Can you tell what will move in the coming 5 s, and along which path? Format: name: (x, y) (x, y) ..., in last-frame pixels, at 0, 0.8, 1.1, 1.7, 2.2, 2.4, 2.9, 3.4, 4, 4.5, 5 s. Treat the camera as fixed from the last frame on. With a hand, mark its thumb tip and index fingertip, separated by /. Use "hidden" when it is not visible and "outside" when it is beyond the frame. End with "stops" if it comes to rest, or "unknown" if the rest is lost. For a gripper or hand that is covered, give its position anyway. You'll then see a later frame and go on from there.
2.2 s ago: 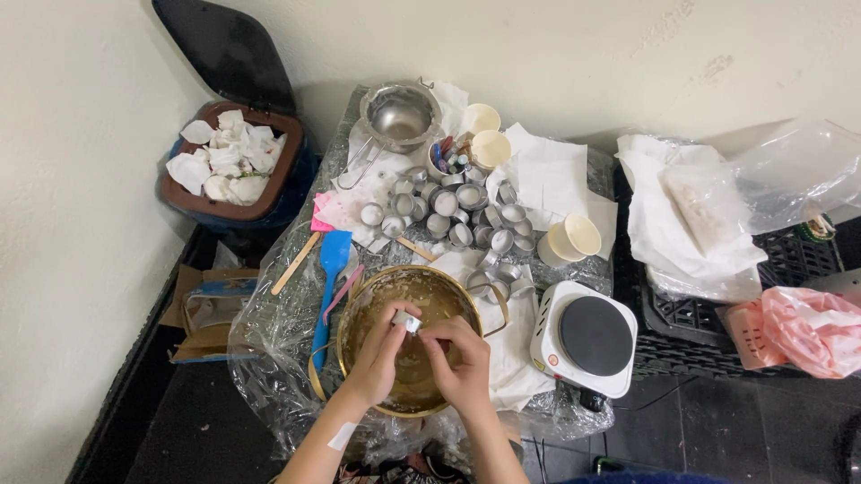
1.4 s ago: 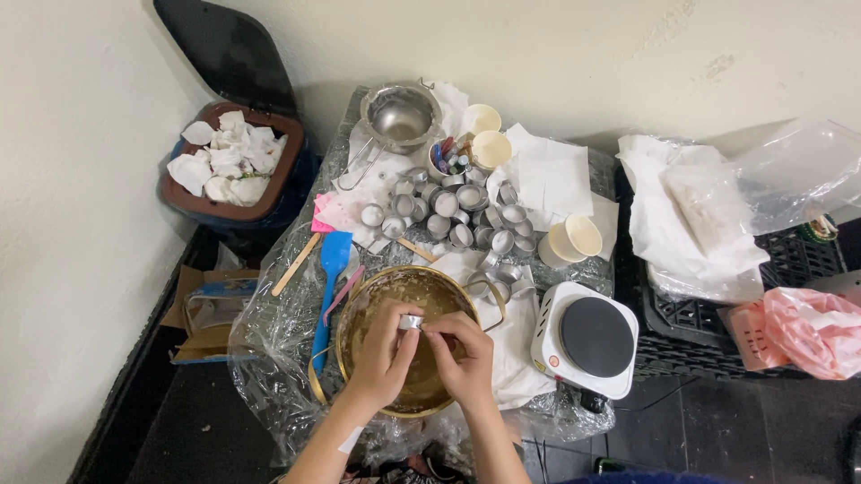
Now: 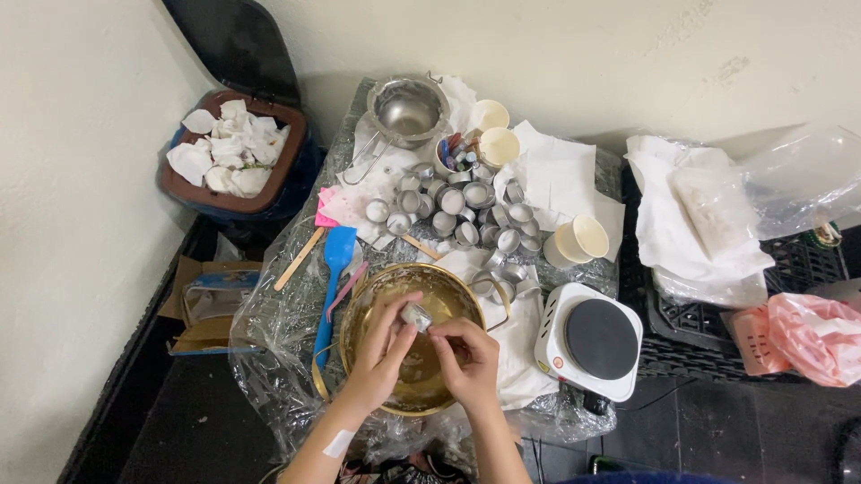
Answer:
left hand: (413, 325)/(421, 297) (427, 336)/(417, 298) (426, 334)/(424, 302) (415, 326)/(406, 298) (414, 328)/(401, 296) (419, 331)/(410, 294) (421, 332)/(420, 297) (422, 335)/(413, 294) (418, 337)/(411, 308) (421, 343)/(408, 315) (425, 343)/(403, 303)
right hand: (436, 336)/(436, 332) (439, 337)/(440, 334) (439, 335)/(440, 332) (455, 320)/(457, 310) (434, 318)/(435, 321) (431, 322)/(434, 323) (428, 333)/(432, 302) (434, 329)/(430, 307) (442, 331)/(433, 322) (437, 332)/(441, 327) (425, 341)/(435, 329)

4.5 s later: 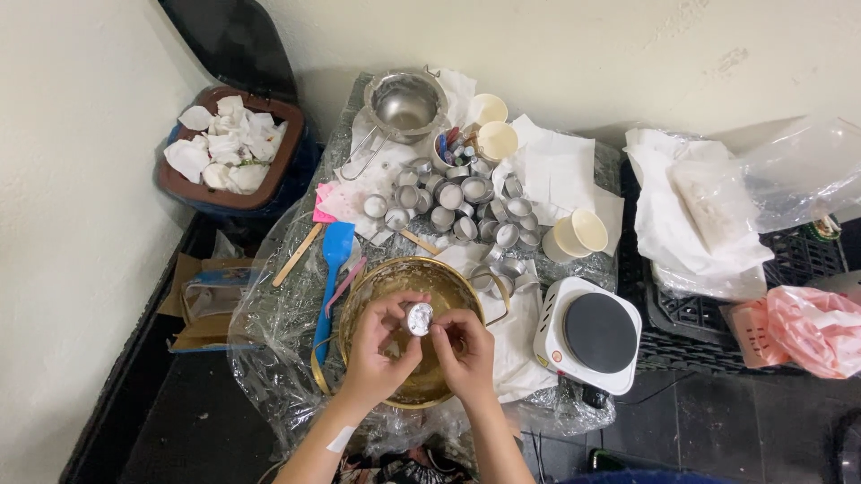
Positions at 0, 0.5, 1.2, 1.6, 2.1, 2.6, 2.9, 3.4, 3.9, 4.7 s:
small aluminium tealight cup: hidden hidden hidden hidden (497, 244) (450, 269) (448, 284) (460, 302) (461, 316) (433, 313)
small aluminium tealight cup: hidden hidden hidden hidden hidden (438, 278) (438, 294) (432, 310) stops
left hand: (420, 339)/(406, 311) (424, 339)/(401, 299) (421, 335)/(398, 301) (427, 339)/(410, 301) (436, 349)/(435, 325) (421, 330)/(411, 295) (440, 312)/(429, 279) (440, 325)/(416, 286) (440, 328)/(441, 285) (433, 334)/(425, 284)
right hand: (436, 328)/(440, 322) (424, 337)/(434, 325) (428, 338)/(436, 323) (463, 307)/(489, 276) (484, 244)/(491, 228) (462, 275)/(461, 276) (458, 296)/(457, 296) (481, 312)/(469, 310) (481, 322)/(460, 311) (452, 328)/(453, 301)

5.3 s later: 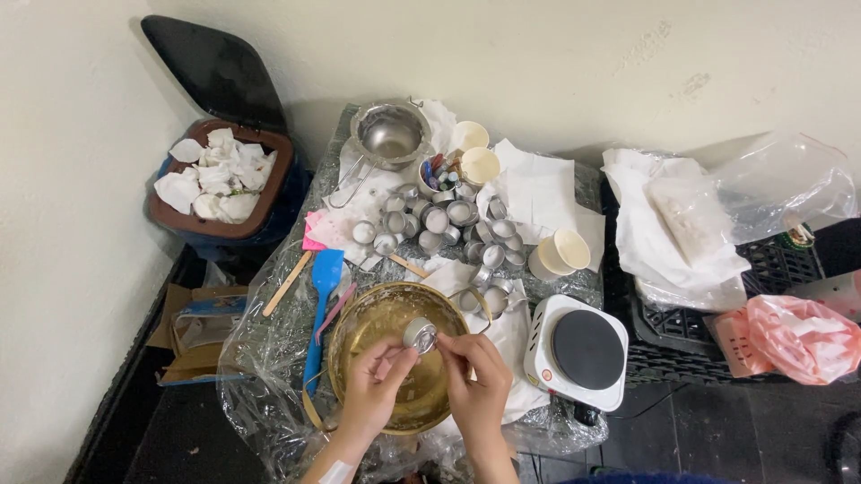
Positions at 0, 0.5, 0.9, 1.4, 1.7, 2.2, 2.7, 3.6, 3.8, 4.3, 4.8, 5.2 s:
small aluminium tealight cup: (420, 335) (421, 336) (421, 337) (420, 340) (419, 342) (421, 352) (415, 350) (419, 354) (418, 353) (423, 351) (409, 341) (390, 334)
left hand: (413, 355)/(418, 347) (413, 354)/(420, 344) (412, 353)/(412, 325) (419, 357)/(408, 315) (421, 359)/(416, 329) (424, 359)/(427, 330) (422, 359)/(420, 329) (426, 363)/(427, 335) (427, 361)/(426, 336) (430, 363)/(430, 332) (420, 356)/(414, 321) (400, 348)/(387, 308)
right hand: (442, 344)/(445, 338) (444, 349)/(447, 342) (441, 357)/(444, 347) (441, 362)/(442, 349) (438, 365)/(441, 359) (440, 363)/(436, 347) (432, 363)/(432, 352) (439, 364)/(440, 360) (437, 363)/(438, 356) (439, 365)/(443, 359) (437, 358)/(439, 352) (434, 359)/(420, 337)

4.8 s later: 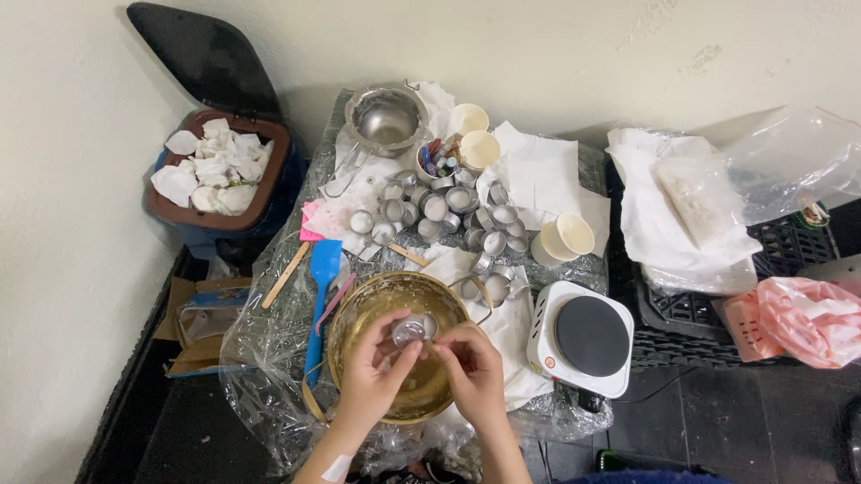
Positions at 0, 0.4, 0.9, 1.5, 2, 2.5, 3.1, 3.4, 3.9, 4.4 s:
small aluminium tealight cup: (408, 332) (387, 325) (398, 331) (405, 338) (405, 343) (401, 347) (403, 355) stops
left hand: (419, 347)/(412, 312) (398, 339)/(384, 299) (408, 352)/(390, 308) (414, 356)/(397, 315) (415, 360)/(398, 319) (420, 366)/(404, 322) (424, 379)/(411, 331) (421, 376)/(408, 320) (416, 369)/(406, 319) (412, 376)/(409, 325)
right hand: (436, 348)/(438, 342) (433, 349)/(417, 328) (408, 359)/(420, 344) (420, 357)/(425, 346) (436, 352)/(437, 346) (432, 358)/(431, 354) (433, 363)/(431, 356) (438, 361)/(437, 352) (430, 369)/(430, 362) (426, 375)/(426, 370)

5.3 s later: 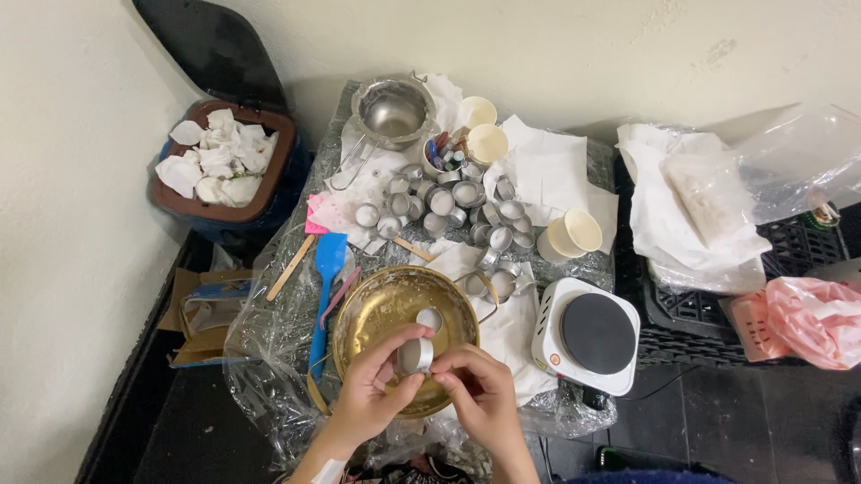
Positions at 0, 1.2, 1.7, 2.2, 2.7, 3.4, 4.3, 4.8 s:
small aluminium tealight cup: (416, 355) (415, 361) (414, 355) (419, 358) (419, 360) (421, 365) (396, 359) (401, 359)
left hand: (420, 378)/(423, 330) (427, 380)/(436, 348) (426, 378)/(419, 327) (426, 385)/(425, 333) (420, 382)/(426, 342) (423, 389)/(428, 356) (400, 379)/(366, 321) (410, 384)/(380, 319)
right hand: (437, 374)/(437, 369) (438, 378)/(439, 373) (438, 380)/(436, 360) (442, 380)/(438, 365) (441, 376)/(438, 365) (452, 369)/(456, 360) (419, 371)/(430, 367) (431, 350)/(444, 342)

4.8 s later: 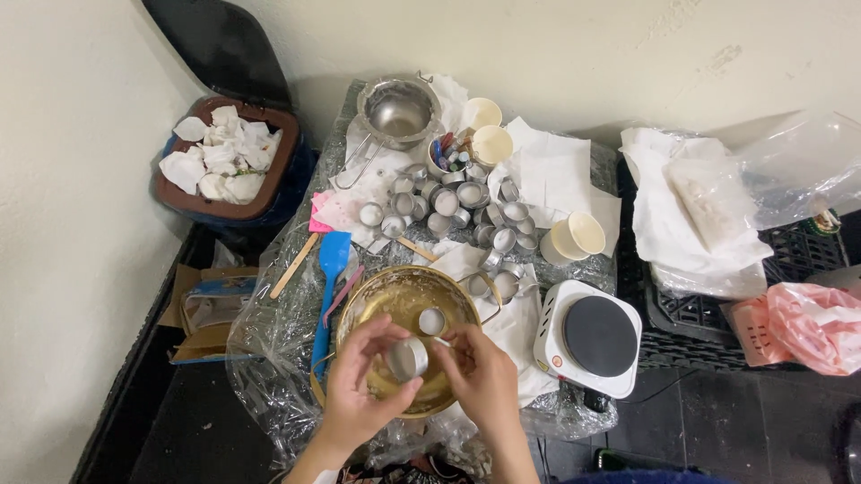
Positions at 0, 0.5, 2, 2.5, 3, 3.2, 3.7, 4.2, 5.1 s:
small aluminium tealight cup: (406, 358) (384, 310) hidden hidden hidden hidden hidden hidden hidden
small aluminium tealight cup: (432, 320) (432, 325) (460, 322) (417, 317) (416, 324) (411, 323) (406, 315) (419, 325) (400, 318)
left hand: (415, 383)/(387, 317) (394, 325)/(380, 290) (460, 345)/(454, 297) (425, 336)/(404, 306) (423, 340)/(412, 303) (422, 336)/(409, 304) (408, 333)/(406, 294) (402, 316)/(428, 306) (389, 314)/(406, 300)
right hand: (435, 349)/(448, 342) (441, 341)/(444, 336) (472, 330)/(459, 311) (454, 330)/(444, 309) (430, 345)/(432, 341) (428, 343)/(429, 339) (441, 338)/(442, 331) (423, 345)/(425, 339) (430, 337)/(421, 313)

